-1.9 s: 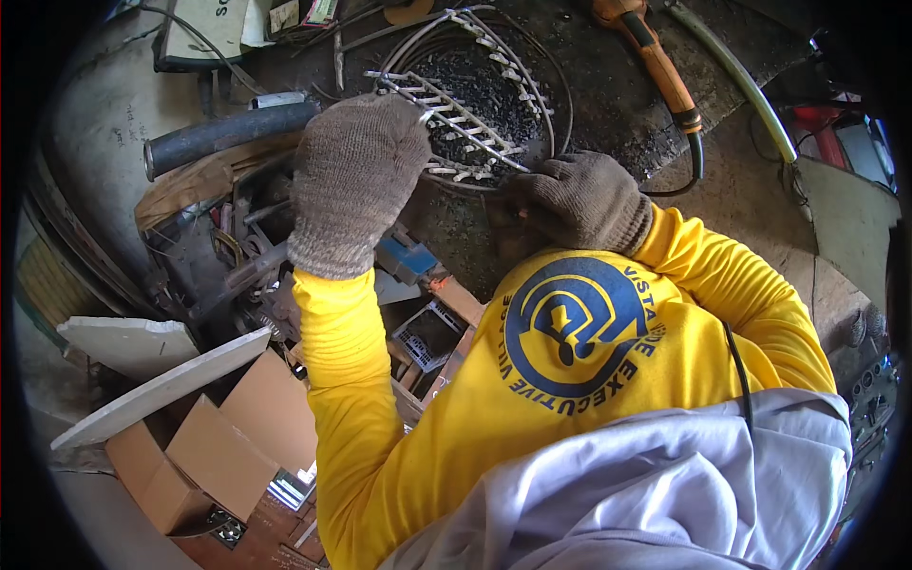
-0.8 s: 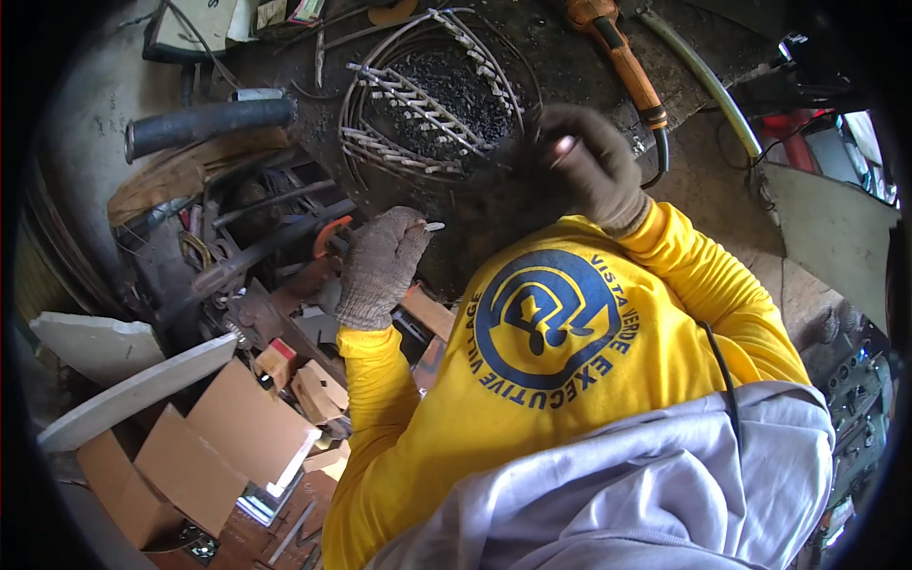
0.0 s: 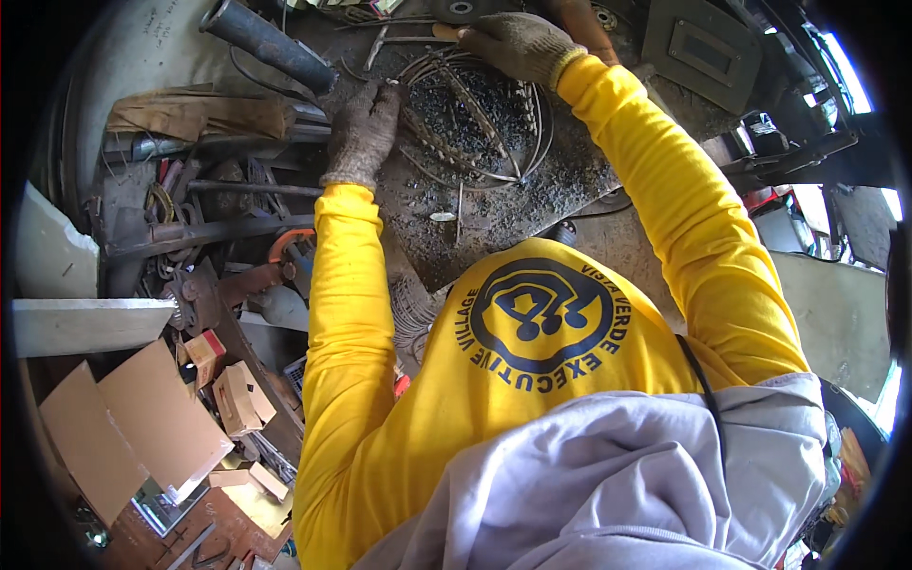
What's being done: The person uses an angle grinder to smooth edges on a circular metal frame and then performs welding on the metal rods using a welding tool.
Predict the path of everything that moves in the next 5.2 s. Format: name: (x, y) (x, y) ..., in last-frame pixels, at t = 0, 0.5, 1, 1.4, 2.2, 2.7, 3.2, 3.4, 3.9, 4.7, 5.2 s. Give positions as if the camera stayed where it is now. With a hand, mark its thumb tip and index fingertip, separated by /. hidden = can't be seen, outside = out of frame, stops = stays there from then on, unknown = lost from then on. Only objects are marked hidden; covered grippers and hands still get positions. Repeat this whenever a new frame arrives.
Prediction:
circular metal rod frame: (467, 117) (470, 113) (469, 114) (472, 111) (474, 109) (475, 102) (476, 103) (481, 102) (479, 106) (477, 100) (511, 84)
left hand: (399, 86)/(383, 80) (401, 83)/(394, 80) (403, 85)/(400, 88) (402, 86)/(396, 89) (408, 93)/(400, 95) (412, 83)/(400, 95) (417, 75)/(408, 82) (422, 70)/(413, 76) (423, 71)/(413, 76) (409, 72)/(399, 80) (428, 61)/(414, 53)
right hand: (454, 36)/(462, 28) (461, 38)/(468, 30) (470, 45)/(480, 39) (471, 48)/(478, 41) (475, 48)/(482, 42) (535, 85)/(541, 91) (540, 87)/(540, 88) (541, 86)/(541, 88) (540, 85)/(545, 88) (537, 89)/(541, 91) (573, 67)/(565, 60)

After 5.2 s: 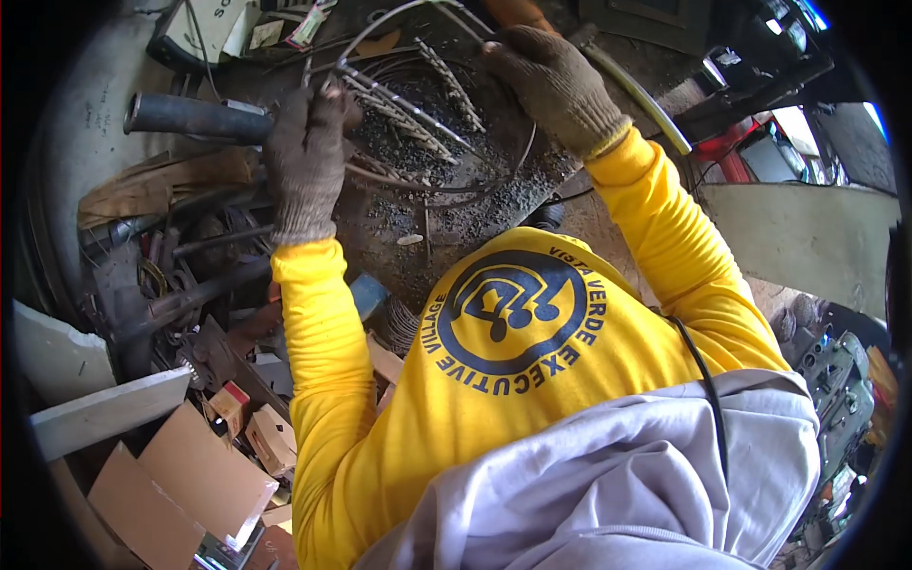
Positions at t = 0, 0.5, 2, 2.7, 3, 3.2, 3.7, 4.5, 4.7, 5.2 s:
circular metal rod frame: (428, 97) (348, 167) (427, 195) (413, 209) (419, 213) (389, 192) (354, 229) (375, 219) (377, 221) (386, 227)
orange angle grinder: (519, 13) (537, 39) (530, 45) (515, 21) (509, 14) (523, 14) (506, 15) stops
left hand: (343, 97)/(329, 92) (269, 216)/(276, 213) (334, 238)/(343, 236) (332, 252)/(339, 249) (341, 261)/(347, 269) (318, 260)/(321, 259) (304, 290)/(315, 291) (336, 266)/(344, 258) (334, 272)/(338, 267) (341, 274)/(308, 282)
right hand: (488, 58)/(483, 50) (597, 95)/(618, 75) (536, 101)/(553, 72) (539, 103)/(554, 73) (541, 92)/(548, 72) (547, 106)/(559, 92) (544, 104)/(553, 76) (544, 98)/(560, 76) (540, 93)/(549, 76) (537, 59)/(539, 65)

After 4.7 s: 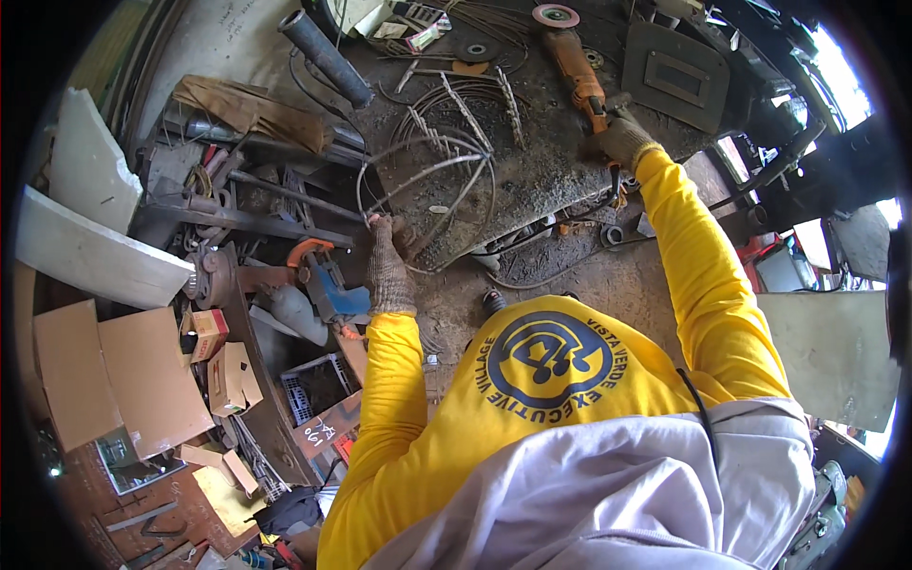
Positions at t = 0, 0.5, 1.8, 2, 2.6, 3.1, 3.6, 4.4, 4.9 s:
circular metal rod frame: (426, 197) (432, 201) (444, 207) (444, 207) (444, 207) (444, 207) (417, 202) (401, 187) (371, 170)
orange angle grinder: (577, 71) (579, 68) (658, 148) (656, 151) (690, 188) (655, 232) (599, 273) (595, 258) (592, 256)
left hand: (375, 218)/(379, 219) (383, 215)/(350, 218) (700, 241)/(665, 179) (696, 244)/(659, 178) (700, 271)/(685, 198) (467, 205)/(427, 142) (434, 194)/(427, 145) (386, 196)/(390, 142) (348, 178)/(349, 122)
right hand: (587, 144)/(600, 136) (590, 111)/(591, 118) (628, 284)/(637, 243) (629, 285)/(635, 244) (669, 229)/(678, 189) (645, 252)/(656, 218) (572, 305)/(602, 257) (568, 290)/(597, 243) (567, 289)/(598, 243)

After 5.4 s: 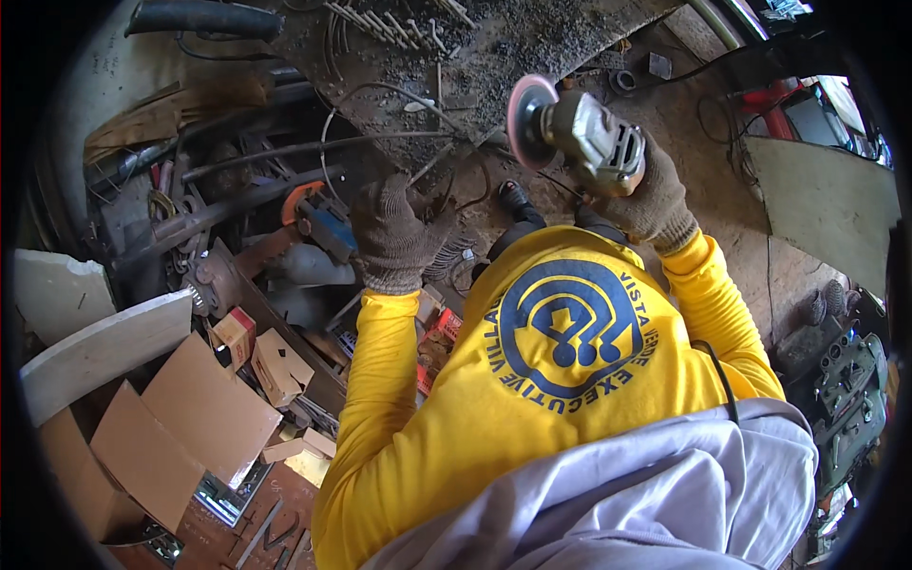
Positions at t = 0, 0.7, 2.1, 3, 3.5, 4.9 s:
orange angle grinder: (591, 145) (548, 167) (552, 154) (559, 153) (551, 155) (561, 159)
left hand: (446, 204)/(406, 171) (454, 173)/(422, 165) (469, 169)/(438, 158) (469, 167)/(443, 157) stops
right hand: (591, 202)/(606, 129) (549, 216)/(572, 148) (557, 203)/(578, 134) (563, 203)/(586, 131) (558, 203)/(579, 132) (566, 207)/(589, 140)

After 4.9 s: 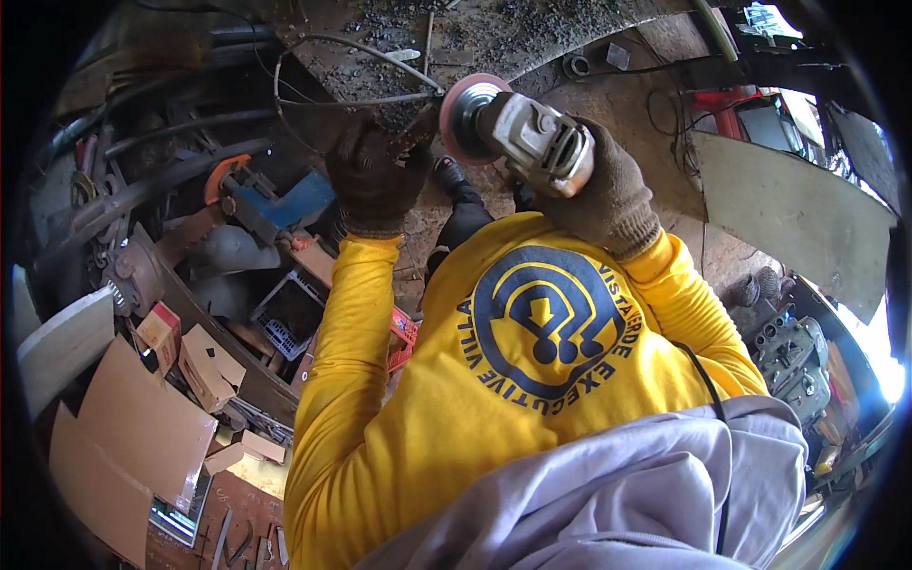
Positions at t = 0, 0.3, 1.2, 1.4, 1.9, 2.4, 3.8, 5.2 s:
orange angle grinder: (530, 138) (523, 137) (523, 131) (522, 121) (527, 121) (530, 120) (527, 138) (515, 137)
left hand: (420, 132)/(395, 120) (418, 138)/(390, 124) (419, 134)/(391, 125) (415, 132)/(382, 126) (429, 126)/(396, 116) (437, 123)/(406, 114) (437, 135)/(396, 124) (433, 134)/(388, 118)
right hand: (533, 190)/(563, 121) (528, 189)/(555, 115) (529, 191)/(556, 114) (531, 187)/(555, 111) (552, 189)/(560, 109) (559, 193)/(551, 92) (546, 188)/(556, 103) (538, 185)/(550, 100)

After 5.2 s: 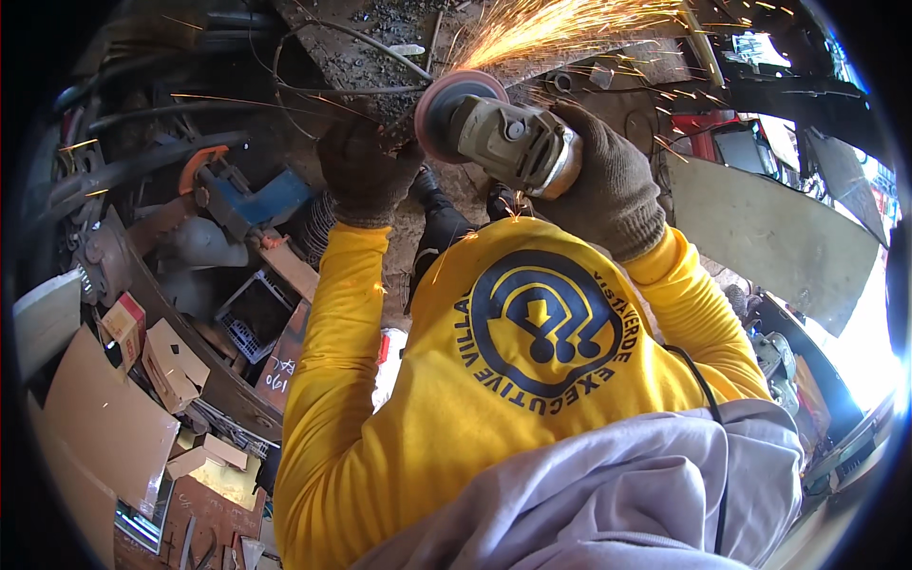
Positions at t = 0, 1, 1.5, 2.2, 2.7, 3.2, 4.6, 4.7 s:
left hand: (426, 135)/(385, 112) (405, 136)/(381, 116) (399, 141)/(386, 120) (407, 135)/(370, 109) (398, 136)/(382, 116) stops

